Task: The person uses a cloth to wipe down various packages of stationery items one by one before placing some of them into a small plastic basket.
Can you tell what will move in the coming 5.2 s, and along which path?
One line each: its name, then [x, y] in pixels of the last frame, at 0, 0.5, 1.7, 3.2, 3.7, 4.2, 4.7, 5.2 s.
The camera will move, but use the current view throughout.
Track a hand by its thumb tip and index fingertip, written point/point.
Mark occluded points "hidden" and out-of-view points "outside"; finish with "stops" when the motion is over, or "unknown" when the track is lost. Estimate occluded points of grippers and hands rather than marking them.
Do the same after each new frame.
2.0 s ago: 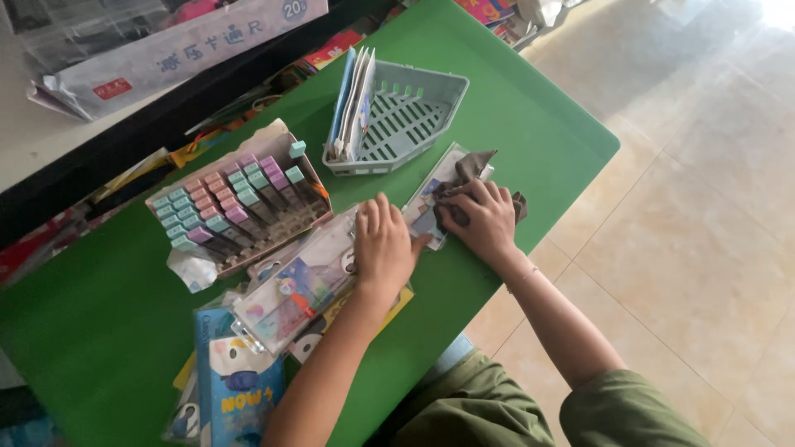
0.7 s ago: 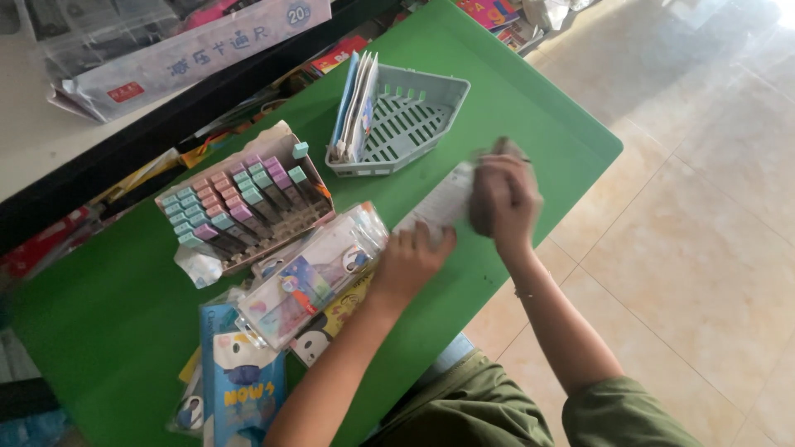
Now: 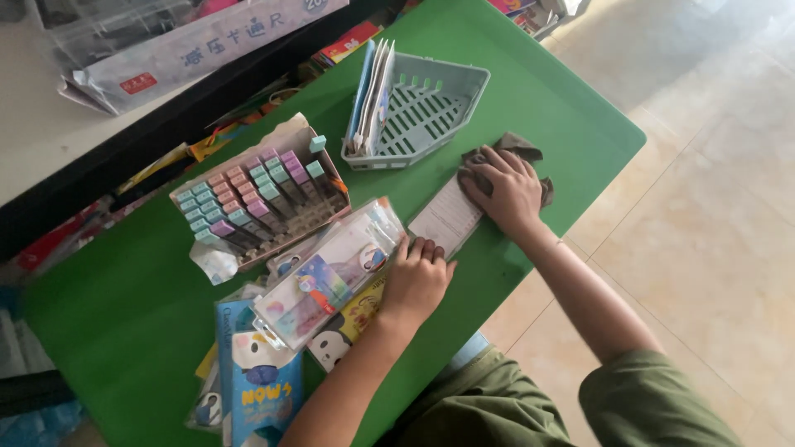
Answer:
dark grey-brown cloth: [507, 164] [510, 174] [471, 181] [504, 189] [533, 199] [488, 185] [505, 167] [552, 169]
left hand: [453, 263]/[435, 257] [451, 264]/[433, 258] [440, 276]/[431, 274] [443, 277]/[432, 278] [441, 279]/[430, 276] [451, 281]/[434, 284] [448, 268]/[433, 279] [452, 228]/[426, 200]
right hand: [462, 189]/[465, 180] [465, 193]/[470, 179] [438, 214]/[440, 207] [468, 210]/[468, 205] [483, 217]/[488, 213] [451, 214]/[448, 200] [464, 190]/[465, 178] [477, 210]/[475, 153]

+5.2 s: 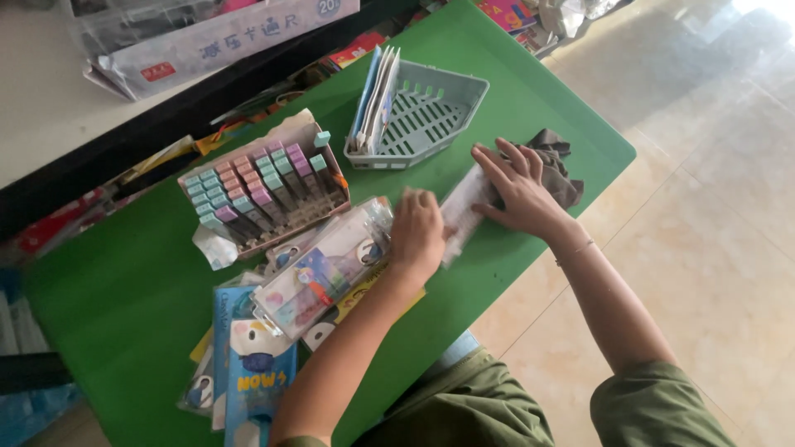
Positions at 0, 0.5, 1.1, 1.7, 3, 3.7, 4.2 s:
dark grey-brown cloth: [548, 170] [541, 178] [541, 178] [541, 178] [518, 169] [466, 209] [458, 215]
clear ruler set package with colorful cartoon card: [462, 209] [322, 260] [338, 281] stops
clear ruler set package with blue cartoon card: hidden hidden hidden [411, 103] [454, 206] [448, 208] [455, 204]
left hand: [451, 226]/[427, 198] [328, 303]/[322, 298] [392, 199]/[378, 173] [399, 156]/[393, 143] [446, 257]/[425, 216] [443, 263]/[419, 241] [446, 268]/[421, 252]
right hand: [476, 210]/[476, 155] [381, 271]/[350, 245] [396, 147]/[384, 126] [418, 137]/[404, 125] [507, 152]/[517, 132] [465, 229]/[458, 192] [456, 240]/[443, 207]

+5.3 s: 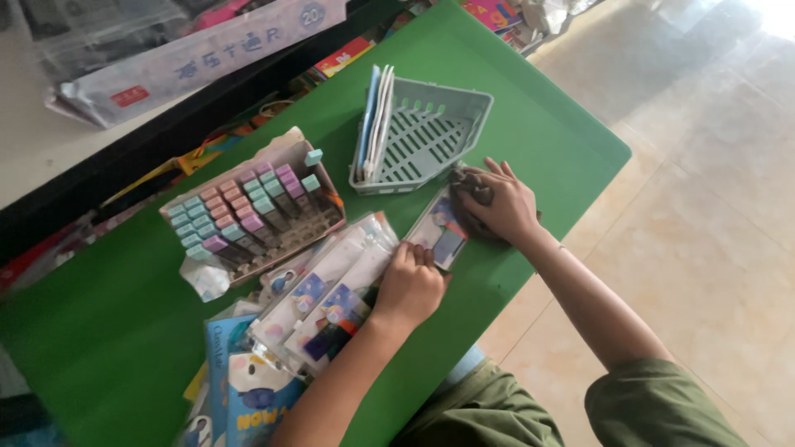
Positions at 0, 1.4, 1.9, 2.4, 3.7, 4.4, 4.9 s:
dark grey-brown cloth: [475, 199] [491, 193] [479, 218] [445, 269] [478, 225] [496, 200] [490, 195]
left hand: [447, 274]/[422, 257] [447, 274]/[428, 270] [432, 275]/[427, 275] [413, 243]/[403, 222] [452, 286]/[439, 287] [441, 283]/[442, 282] [440, 285]/[440, 281]
right hand: [463, 207]/[464, 176] [478, 192]/[482, 176] [479, 218]/[480, 185] [437, 291]/[430, 253] [465, 234]/[455, 215] [480, 201]/[480, 178] [476, 193]/[474, 173]

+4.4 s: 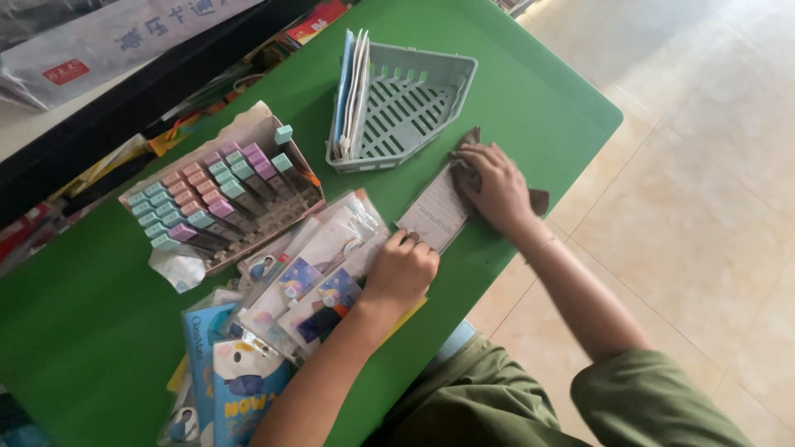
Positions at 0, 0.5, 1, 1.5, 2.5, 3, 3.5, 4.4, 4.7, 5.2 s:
dark grey-brown cloth: [478, 176] [472, 171] [476, 169] [474, 170] [444, 211] [514, 155] [533, 158] stops
clear ruler set package with blue cartoon card: [437, 209] [436, 209] [437, 207] [438, 207] [437, 208] [441, 206] [402, 209] [313, 278] stops
slim ruler package with speckled pattern: hidden hidden hidden hidden hidden hidden hidden hidden [381, 88] [436, 190]
left hand: [424, 263]/[426, 262] [423, 265]/[423, 261] [426, 266]/[424, 261] [426, 268]/[425, 267] [429, 282]/[426, 279] [433, 256]/[405, 211] [351, 240]/[348, 246] [345, 237]/[332, 232] [388, 185]/[365, 148] [423, 202]/[401, 167]
right hand: [463, 178]/[462, 153] [458, 170]/[456, 149] [465, 168]/[458, 151] [455, 171]/[450, 156] [426, 211]/[420, 197] [493, 150]/[518, 106] [447, 198]/[444, 183] [374, 142]/[363, 128] [382, 143]/[371, 128] [437, 163]/[427, 147]

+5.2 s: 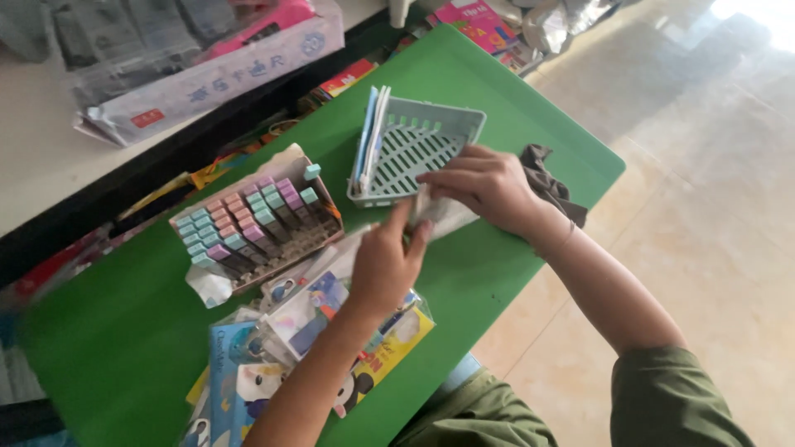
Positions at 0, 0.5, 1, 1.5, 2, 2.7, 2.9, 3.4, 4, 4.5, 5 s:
dark grey-brown cloth: [547, 184] [528, 175] [464, 232] [493, 199] [486, 206] [485, 194] [478, 232] [486, 206] [479, 237] [475, 241] [467, 237]
slim ruler package with speckled pattern: [441, 214] [462, 235] [448, 235] [457, 231] [456, 232] [460, 230] [462, 227] [454, 229] [461, 224] stops
left hand: [429, 225]/[410, 193] [429, 246]/[409, 247] [440, 268]/[429, 245] [453, 275]/[434, 245] [456, 275]/[435, 244] [458, 277]/[435, 247] [457, 277]/[437, 246] [459, 274]/[437, 245] [453, 275]/[436, 247] [448, 271]/[436, 247] [447, 273]/[433, 246]
right hand: [442, 190]/[433, 175] [511, 176]/[519, 151] [458, 235]/[454, 205] [478, 210]/[488, 193] [473, 225]/[476, 190] [476, 212]/[483, 181] [472, 241]/[472, 209] [473, 217]/[480, 186] [465, 249]/[474, 212] [464, 255]/[477, 219] [458, 257]/[463, 223]

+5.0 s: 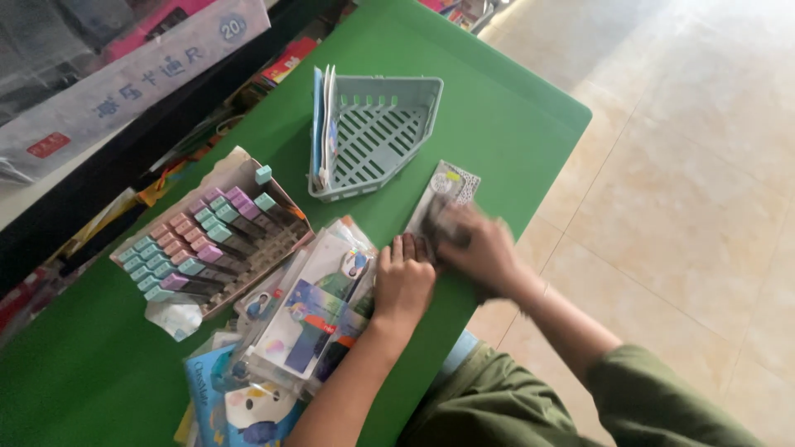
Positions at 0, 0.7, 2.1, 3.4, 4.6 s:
dark grey-brown cloth: [450, 226] [443, 201] [477, 226] [462, 272] [452, 205]
slim ruler package with speckled pattern: [440, 207] [424, 220] [433, 206] [409, 233] [414, 232]
left hand: [433, 264]/[416, 239] [440, 283]/[424, 260] [427, 248]/[406, 230] [388, 247]/[386, 212] [402, 274]/[396, 251]
right hand: [442, 247]/[443, 211] [434, 202]/[428, 172] [482, 204]/[478, 201] [470, 287]/[446, 259] [443, 221]/[430, 186]

